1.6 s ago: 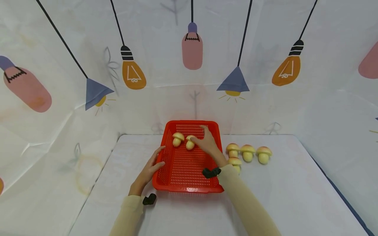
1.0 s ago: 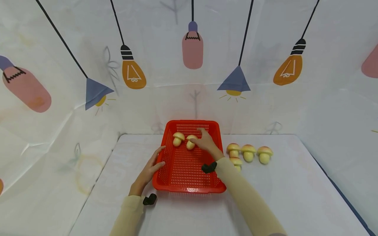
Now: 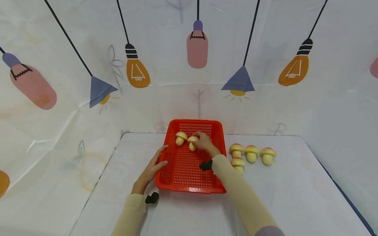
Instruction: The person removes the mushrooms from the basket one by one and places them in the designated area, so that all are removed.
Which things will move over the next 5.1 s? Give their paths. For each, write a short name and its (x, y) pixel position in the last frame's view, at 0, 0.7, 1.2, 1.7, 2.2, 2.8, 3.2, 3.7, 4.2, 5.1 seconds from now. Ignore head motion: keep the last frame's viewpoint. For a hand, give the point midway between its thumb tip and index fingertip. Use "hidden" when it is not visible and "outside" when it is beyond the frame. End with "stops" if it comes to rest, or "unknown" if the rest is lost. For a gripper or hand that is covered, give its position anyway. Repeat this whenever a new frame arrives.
yellow toy mushroom: (193, 143) (192, 147) (190, 148) (189, 147) (188, 148) (191, 151) (193, 152) (198, 153) (202, 153) (215, 154)
right hand: (193, 140) (189, 145) (188, 146) (188, 145) (187, 146) (190, 148) (192, 150) (198, 150) (202, 150) (217, 152)

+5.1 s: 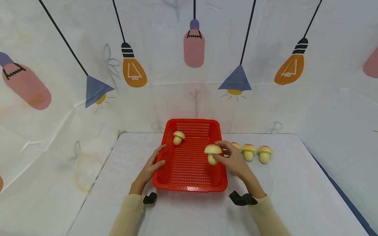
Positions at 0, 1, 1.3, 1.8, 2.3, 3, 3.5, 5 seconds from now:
yellow toy mushroom: (213, 153) (235, 154) (244, 155) (251, 159) (254, 163) (252, 167) stops
right hand: (215, 151) (239, 152) (248, 153) (257, 157) (258, 160) (256, 164) stops

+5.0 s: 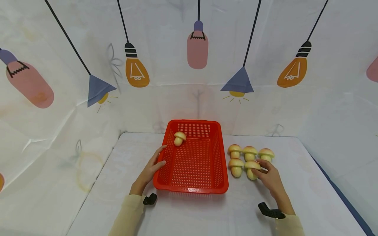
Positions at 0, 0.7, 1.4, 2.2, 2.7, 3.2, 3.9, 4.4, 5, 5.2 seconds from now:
right hand: (257, 167) (257, 166) (257, 167) (256, 167) (257, 167) (257, 167) (257, 167) (259, 166) (257, 158) (254, 155)

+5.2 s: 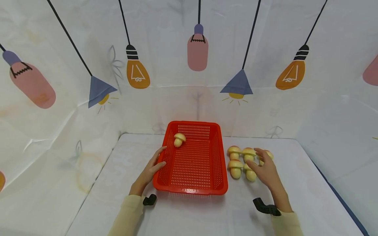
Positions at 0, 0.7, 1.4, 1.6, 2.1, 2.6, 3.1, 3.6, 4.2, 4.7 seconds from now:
right hand: (253, 156) (219, 146) (207, 143) (202, 142) (193, 141) (189, 140) (185, 142) (183, 142) stops

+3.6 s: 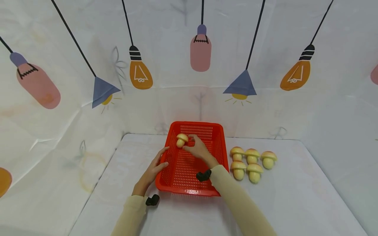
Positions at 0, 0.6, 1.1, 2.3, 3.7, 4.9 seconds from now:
yellow toy mushroom: (182, 140) (182, 140) (181, 144) (179, 152) (184, 145) (198, 143)
right hand: (185, 142) (183, 143) (183, 143) (181, 150) (183, 142) (199, 140)

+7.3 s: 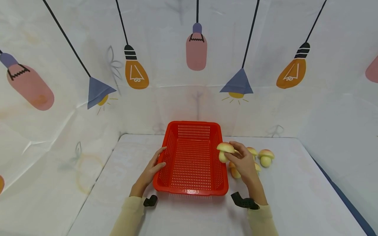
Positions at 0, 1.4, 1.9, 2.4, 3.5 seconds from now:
yellow toy mushroom: (225, 151) (243, 159) (247, 161) (248, 162) (258, 164)
right hand: (229, 149) (247, 156) (251, 159) (253, 161) (262, 163)

